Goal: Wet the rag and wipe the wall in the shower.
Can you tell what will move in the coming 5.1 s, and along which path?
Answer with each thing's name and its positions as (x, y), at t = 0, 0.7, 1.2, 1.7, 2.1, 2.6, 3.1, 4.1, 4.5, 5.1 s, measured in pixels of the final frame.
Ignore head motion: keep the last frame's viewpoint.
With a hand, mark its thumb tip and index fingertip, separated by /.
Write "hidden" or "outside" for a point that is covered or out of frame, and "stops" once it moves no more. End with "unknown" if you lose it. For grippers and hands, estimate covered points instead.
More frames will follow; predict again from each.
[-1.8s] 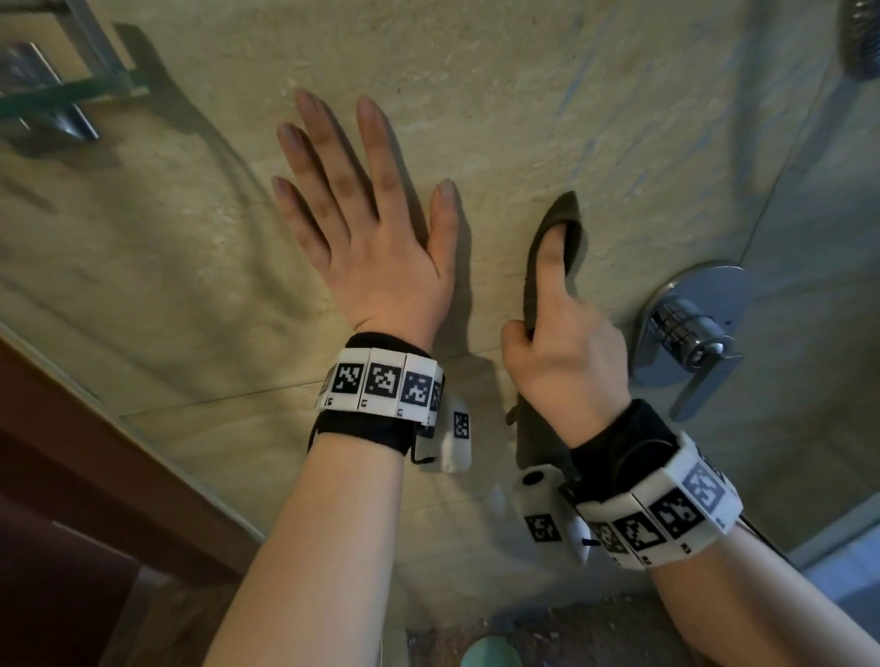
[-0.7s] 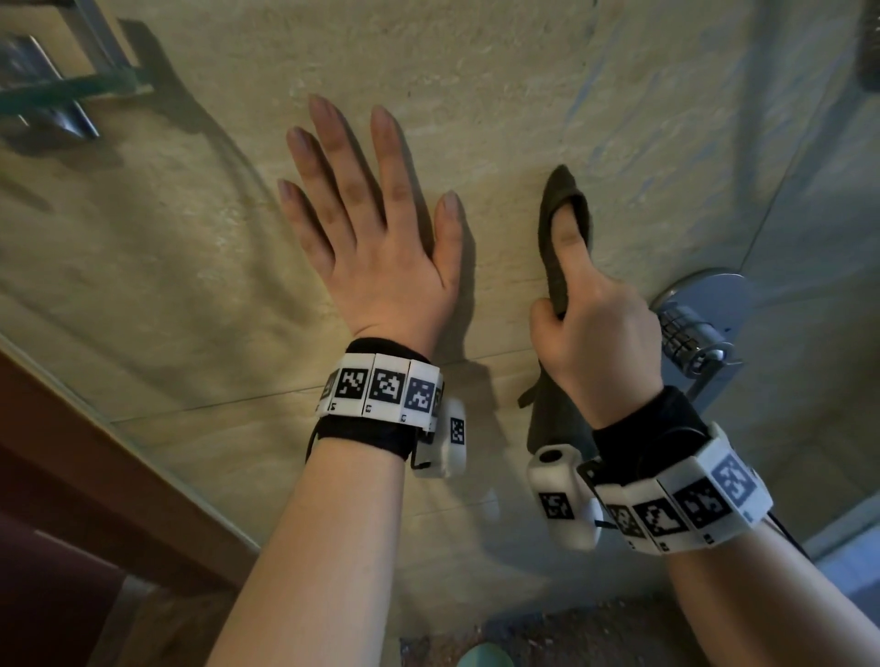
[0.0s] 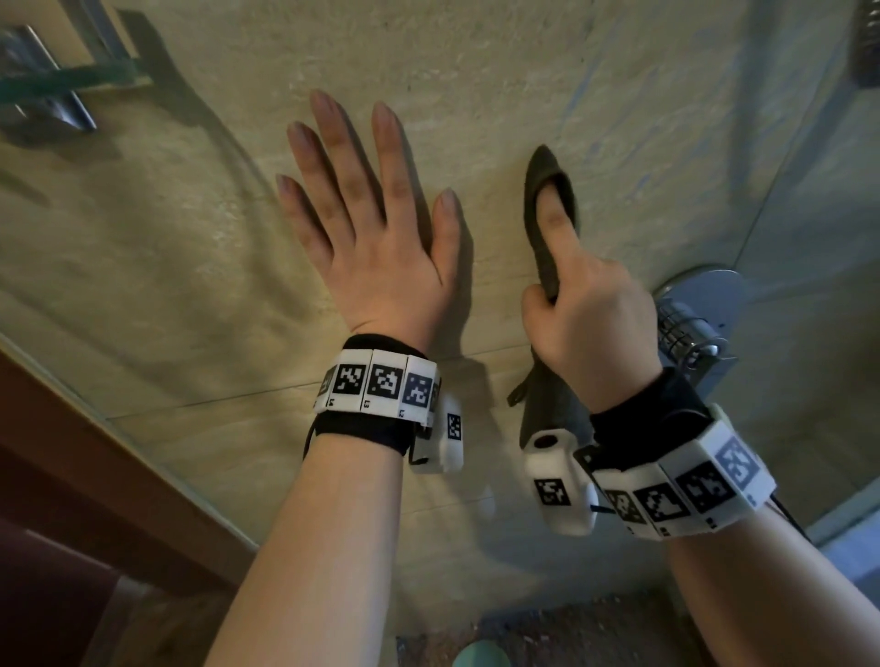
dark olive-green rag: (547, 276) (564, 264) (560, 294) (574, 288) (588, 287) (593, 297) (609, 284) (596, 282) (607, 274) (612, 280)
left hand: (438, 189)/(369, 126) (437, 185)/(367, 123) (440, 184)/(367, 120) (479, 119)/(441, 28) (484, 132)/(443, 43) (484, 135)/(444, 47) (489, 148)/(449, 64) stops
right hand: (537, 293)/(547, 189) (551, 278)/(580, 170) (548, 301)/(562, 189) (557, 295)/(581, 180) (573, 300)/(609, 191) (578, 310)/(637, 202) (596, 298)/(655, 194) (582, 290)/(650, 186) (593, 280)/(683, 187) (597, 287)/(691, 197)

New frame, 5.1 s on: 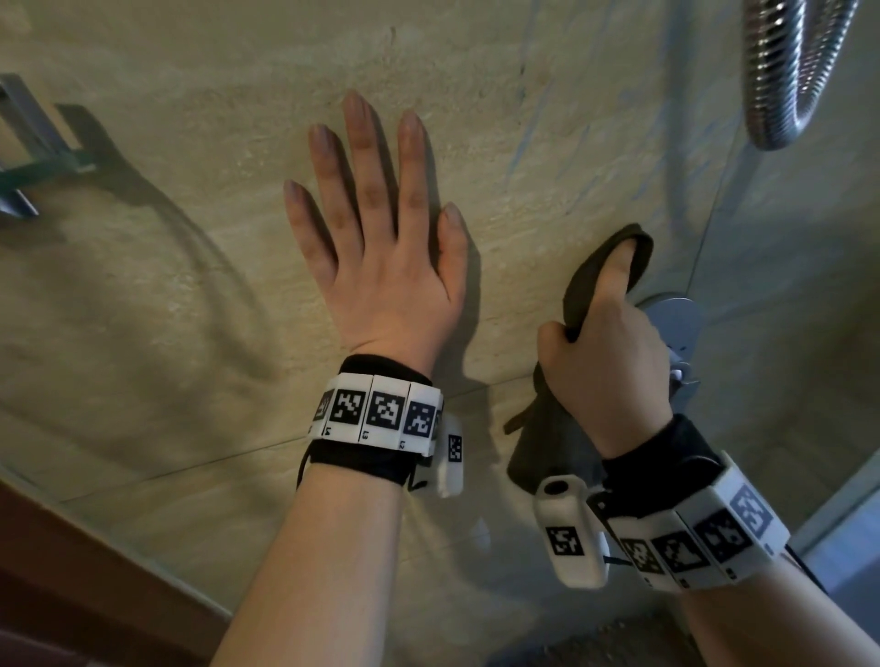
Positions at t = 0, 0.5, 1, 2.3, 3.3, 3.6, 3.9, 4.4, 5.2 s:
dark olive-green rag: (573, 316) (537, 313) (535, 314) (547, 297) (563, 299) (577, 308) (563, 290) (518, 297) (539, 291)
left hand: (439, 203)/(390, 127) (440, 204)/(391, 127) (441, 204)/(390, 132) (441, 205)/(391, 130) (439, 206)/(390, 131) (443, 203)/(393, 129) (444, 206)/(396, 128) (406, 191)/(354, 109) (436, 204)/(358, 102)
right hand: (560, 324)/(637, 234) (525, 326)/(545, 214) (520, 322)/(560, 210) (536, 308)/(574, 194) (548, 307)/(627, 211) (550, 311)/(596, 209) (535, 298)/(554, 195) (497, 296)/(481, 195) (520, 299)/(523, 181)

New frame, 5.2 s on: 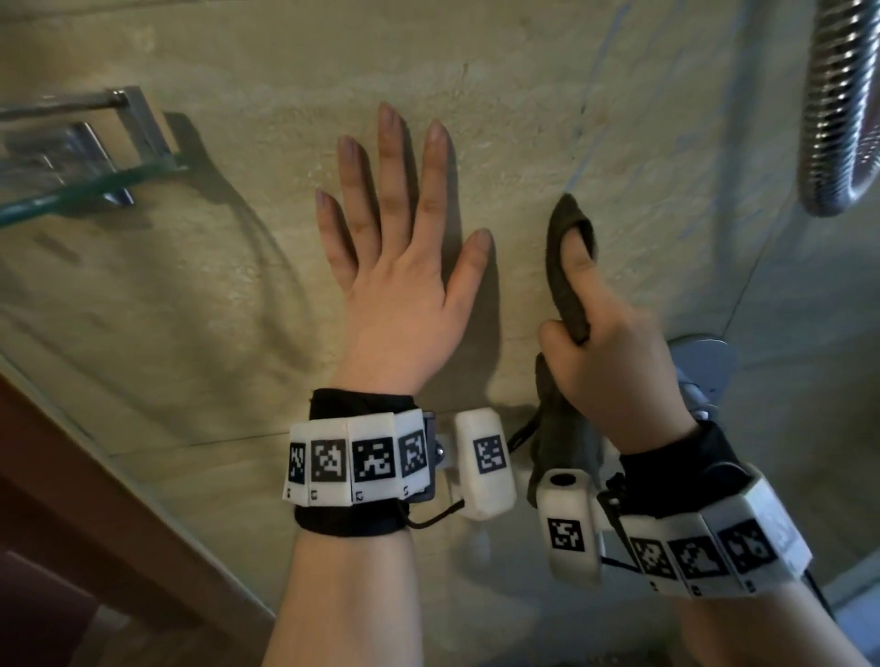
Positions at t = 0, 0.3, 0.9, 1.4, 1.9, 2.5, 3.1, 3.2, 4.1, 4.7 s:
dark olive-green rag: (572, 319) (577, 318) (591, 317) (582, 297) (595, 285) (594, 284) (612, 284) (587, 358) (580, 461) (546, 413)
left hand: (483, 227)/(422, 127) (487, 236)/(423, 127) (488, 237)/(419, 129) (496, 279)/(419, 139) (498, 281)/(417, 142) (498, 279)/(419, 139) (500, 282)/(421, 139) (500, 283)/(421, 137) (520, 340)/(528, 310) (503, 292)/(487, 300)
right hand: (553, 324)/(570, 212) (561, 316)/(572, 211) (567, 321)/(596, 212) (563, 302)/(570, 195) (572, 292)/(597, 178) (566, 291)/(595, 174) (575, 292)/(622, 182) (589, 286)/(639, 183) (556, 296)/(515, 338) (596, 329)/(595, 336)

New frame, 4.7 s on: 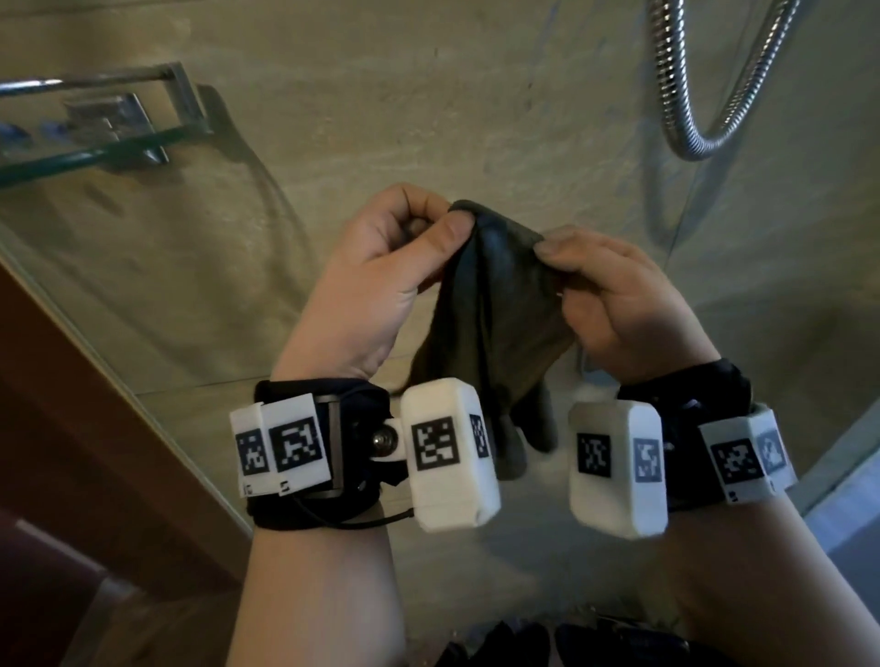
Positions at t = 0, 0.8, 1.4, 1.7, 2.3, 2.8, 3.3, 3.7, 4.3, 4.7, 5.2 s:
dark olive-green rag: (498, 314) (537, 324) (500, 331) (485, 318) (521, 310) (524, 320) (538, 319) (549, 299) (529, 302) (536, 289) (544, 281)
left hand: (464, 220)/(451, 225) (477, 278)/(475, 259) (428, 193)/(352, 82) (432, 199)/(351, 96) (432, 198)/(349, 92) (486, 174)/(411, 24) (490, 178)/(410, 25) stops
right hand: (535, 252)/(532, 254) (598, 207)/(568, 185) (481, 252)/(475, 165) (489, 244)/(497, 143) (521, 234)/(544, 129) (531, 241)/(562, 137) (547, 247)/(584, 149) (557, 229)/(593, 117) (526, 238)/(560, 118) (539, 213)/(574, 93) (552, 203)/(587, 78)

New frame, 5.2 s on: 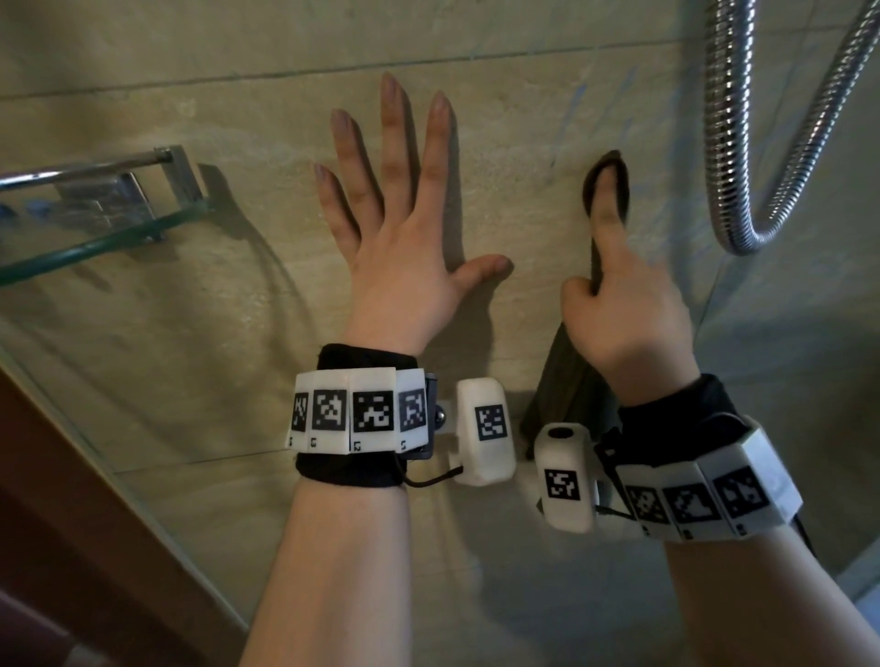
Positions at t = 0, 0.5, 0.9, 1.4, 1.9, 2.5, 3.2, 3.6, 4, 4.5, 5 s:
dark olive-green rag: (568, 363) (556, 357) (564, 362) (583, 350) (513, 386) (535, 369) (548, 355) (558, 365) (558, 358) (552, 332) (564, 308)
left hand: (515, 257)/(425, 108) (512, 259)/(425, 110) (512, 259)/(425, 110) (512, 257)/(426, 111) (506, 255)/(427, 108) (504, 263)/(425, 108) (506, 272)/(430, 111) (509, 270)/(430, 111) (491, 245)/(423, 97) (504, 239)/(439, 72) (503, 251)/(443, 72)
right hand: (576, 279)/(614, 156) (558, 270)/(597, 145) (569, 276)/(607, 151) (590, 267)/(640, 138) (501, 310)/(511, 197) (512, 299)/(504, 185) (526, 272)/(520, 149) (542, 289)/(564, 159) (545, 276)/(546, 147) (538, 239)/(564, 98) (563, 207)/(592, 54)

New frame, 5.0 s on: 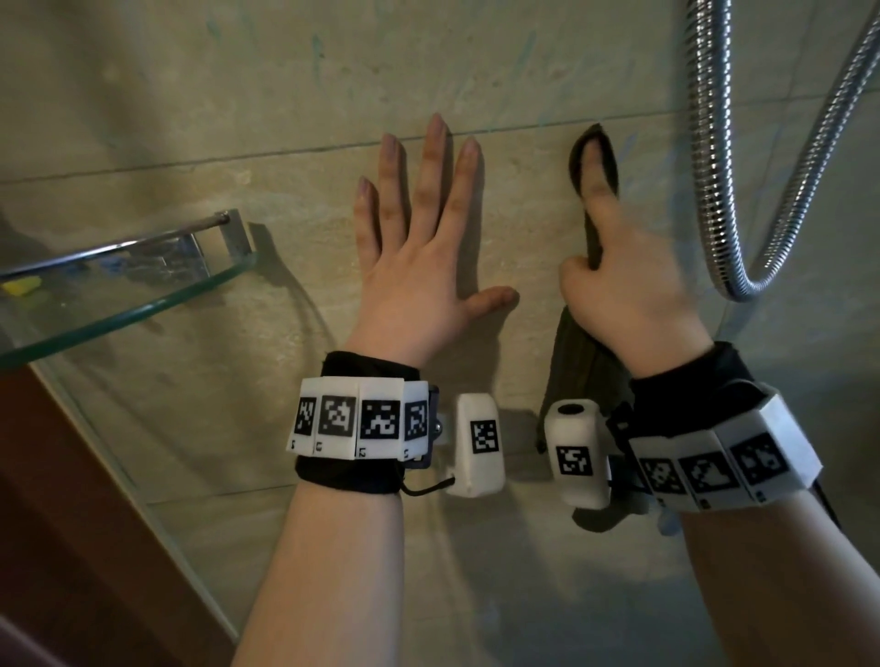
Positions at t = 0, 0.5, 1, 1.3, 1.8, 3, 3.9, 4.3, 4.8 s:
dark olive-green rag: (577, 347) (573, 335) (551, 356) (594, 334) (585, 334) (553, 387) (596, 361) (561, 377) (560, 385)
right hand: (574, 254)/(595, 125) (568, 244)/(585, 115) (542, 272)/(553, 152) (591, 246)/(612, 114) (594, 248)/(650, 124) (539, 297)/(588, 175) (601, 276)/(651, 153) (558, 289)/(609, 168) (550, 297)/(610, 182)

